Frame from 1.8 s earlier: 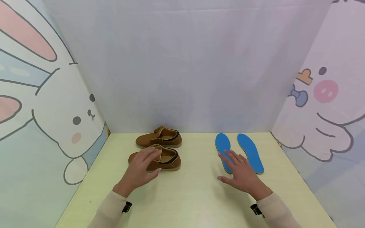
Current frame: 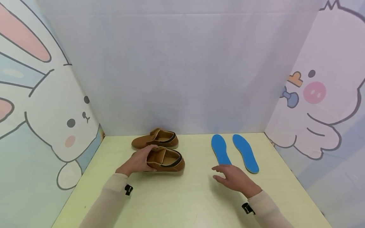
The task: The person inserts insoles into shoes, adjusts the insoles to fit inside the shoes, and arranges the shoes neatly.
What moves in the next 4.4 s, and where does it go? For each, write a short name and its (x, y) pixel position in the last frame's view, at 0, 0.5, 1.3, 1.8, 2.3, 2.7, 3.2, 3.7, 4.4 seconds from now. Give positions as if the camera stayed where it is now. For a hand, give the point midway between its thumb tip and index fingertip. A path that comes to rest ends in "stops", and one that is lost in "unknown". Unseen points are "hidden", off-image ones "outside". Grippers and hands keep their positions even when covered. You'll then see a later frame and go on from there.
brown leather shoe: (160, 161) (182, 159) (202, 162) stops
left hand: (156, 160) (178, 158) (200, 160) (202, 161) (201, 160) (197, 155) (196, 161) (196, 158) (197, 157)
right hand: (214, 176) (217, 173) (227, 166) (231, 168) (229, 170) (221, 167) (212, 153) (213, 157) (207, 153)

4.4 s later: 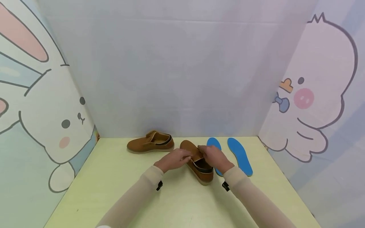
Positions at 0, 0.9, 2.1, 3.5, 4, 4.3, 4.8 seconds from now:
left hand: (192, 160) (190, 164) (196, 161) (185, 146) (195, 153) (195, 158) (194, 158)

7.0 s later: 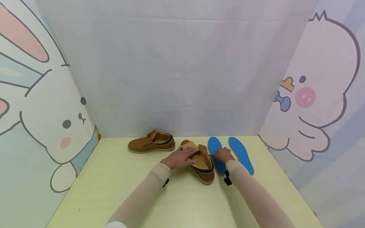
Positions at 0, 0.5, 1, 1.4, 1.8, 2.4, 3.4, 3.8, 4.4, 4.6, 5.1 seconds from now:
blue insole: (217, 155) (217, 154) (217, 155) (218, 156) (221, 150) (215, 155) (209, 161) (204, 161) (199, 161) (198, 161) (196, 161)
right hand: (216, 156) (217, 157) (216, 159) (218, 158) (223, 152) (213, 156) (208, 162) (202, 160) (197, 159) (194, 159) (193, 157)

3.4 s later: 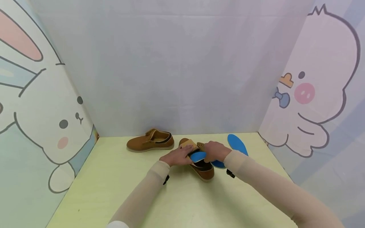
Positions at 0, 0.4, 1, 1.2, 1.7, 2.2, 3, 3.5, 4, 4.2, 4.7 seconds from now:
blue insole: (208, 159) (204, 159) (199, 159) (197, 159) stops
right hand: (208, 160) (202, 158) (196, 157) (194, 157) (192, 155) (192, 155) (191, 155) (192, 155) (193, 162) (194, 165) (200, 168)

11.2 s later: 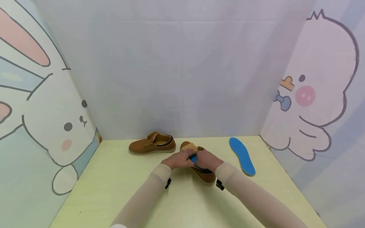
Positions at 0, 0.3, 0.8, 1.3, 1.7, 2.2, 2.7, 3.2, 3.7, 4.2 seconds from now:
left hand: (195, 158) (195, 158) (195, 159) (192, 150) (192, 148) (197, 155) (195, 156) (188, 162) (190, 152) (195, 153)
right hand: (198, 163) (201, 148) (206, 153) (206, 154) (207, 154) (207, 154) (207, 157) (207, 159) (208, 160) (205, 167)

